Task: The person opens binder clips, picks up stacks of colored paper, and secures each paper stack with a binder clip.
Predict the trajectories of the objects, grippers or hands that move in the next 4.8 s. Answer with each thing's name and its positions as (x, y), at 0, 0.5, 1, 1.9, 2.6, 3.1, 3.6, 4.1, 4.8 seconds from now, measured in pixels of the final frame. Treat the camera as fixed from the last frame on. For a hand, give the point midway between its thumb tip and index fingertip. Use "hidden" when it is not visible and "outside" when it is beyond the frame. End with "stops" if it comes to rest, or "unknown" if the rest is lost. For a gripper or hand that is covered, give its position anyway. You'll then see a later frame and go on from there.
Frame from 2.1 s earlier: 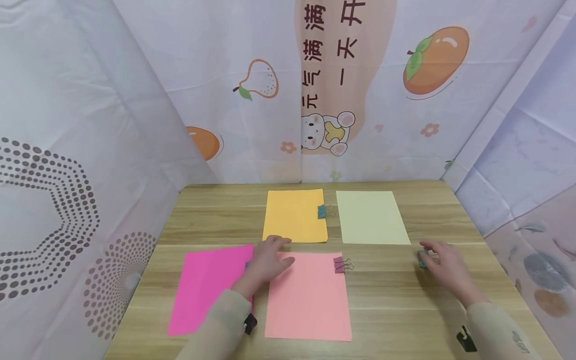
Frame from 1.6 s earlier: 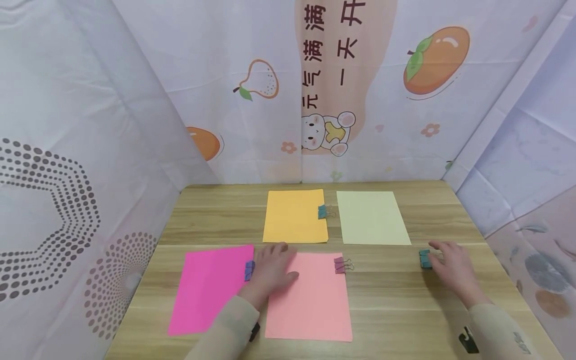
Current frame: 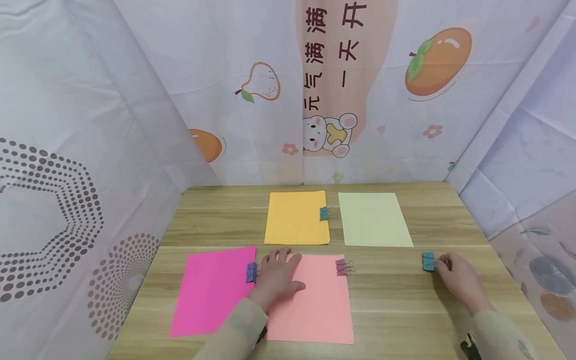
right hand: (443, 263) (441, 266) (439, 268) (436, 273) (434, 273) (433, 274) (433, 274) (437, 275) (442, 272)

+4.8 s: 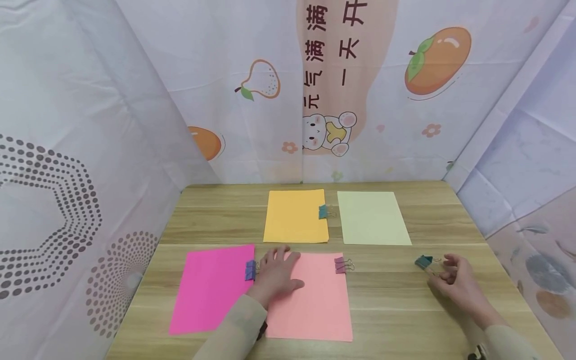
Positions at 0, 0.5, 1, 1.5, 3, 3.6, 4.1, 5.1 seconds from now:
right hand: (440, 270) (435, 269) (434, 267) (433, 270) (436, 270) (433, 272) (429, 271) (424, 268)

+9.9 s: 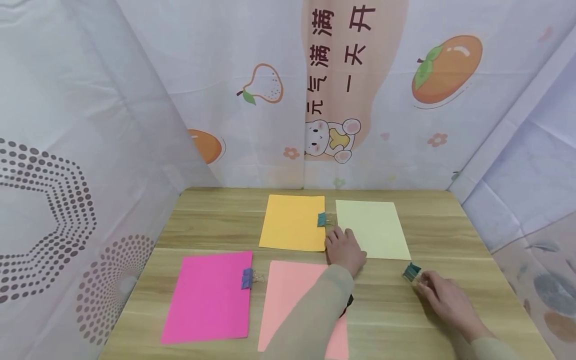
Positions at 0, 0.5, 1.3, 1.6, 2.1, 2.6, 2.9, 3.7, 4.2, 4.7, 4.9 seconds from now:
teal binder clip: (411, 272) (411, 272) (414, 274) (413, 273) (411, 273) (410, 272) (410, 273) (403, 268) (395, 264) (392, 259) (392, 258)
pale yellow-green paper stack: (372, 229) (379, 228) (378, 231) (371, 228) (365, 228) (356, 233) (356, 233) (352, 225) stops
left hand: (356, 247) (354, 245) (348, 245) (344, 243) (339, 240) (332, 242) (330, 243) (321, 241) (317, 241) stops
right hand: (422, 284) (421, 284) (423, 286) (422, 285) (421, 285) (420, 285) (420, 285) (413, 280) (405, 277) (401, 268) (400, 268)

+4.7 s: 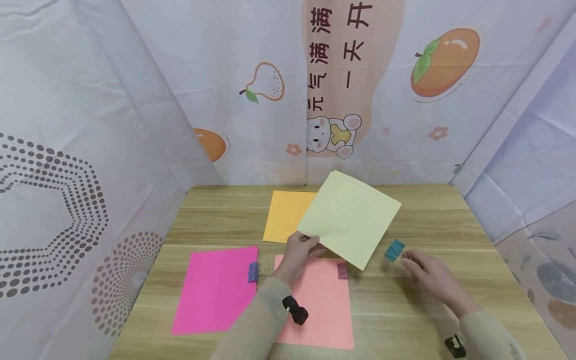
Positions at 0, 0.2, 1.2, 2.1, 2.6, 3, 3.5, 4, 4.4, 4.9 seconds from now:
teal binder clip: (394, 251) (394, 250) (391, 236) (378, 238) (375, 238) stops
pale yellow-green paper stack: (349, 218) (349, 218) (346, 218) (340, 214) (338, 215) (335, 214) (338, 215) (340, 217) stops
left hand: (319, 236) (319, 236) (315, 239) (310, 237) (309, 236) (306, 235) (307, 236) (309, 238) (311, 238) (314, 241)
right hand: (403, 260) (402, 259) (396, 249) (385, 250) (383, 248) (382, 251) (378, 250) (376, 248) stops

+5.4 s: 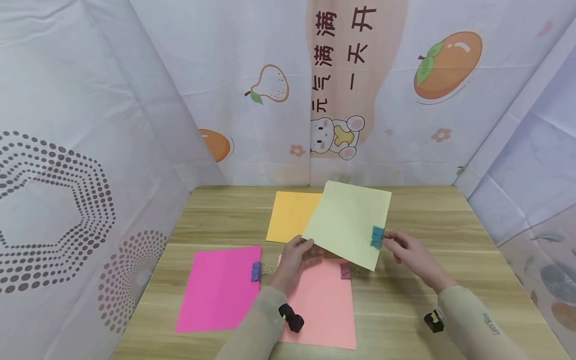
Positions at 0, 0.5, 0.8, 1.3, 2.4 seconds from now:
teal binder clip: (378, 237) (384, 236) (388, 236) (395, 234) (407, 236)
pale yellow-green paper stack: (348, 223) (355, 229) (357, 229) (366, 229) (378, 235)
left hand: (311, 243) (307, 241) (302, 239) (295, 239) (278, 236)
right hand: (383, 239) (391, 236) (393, 234) (401, 232) (413, 231)

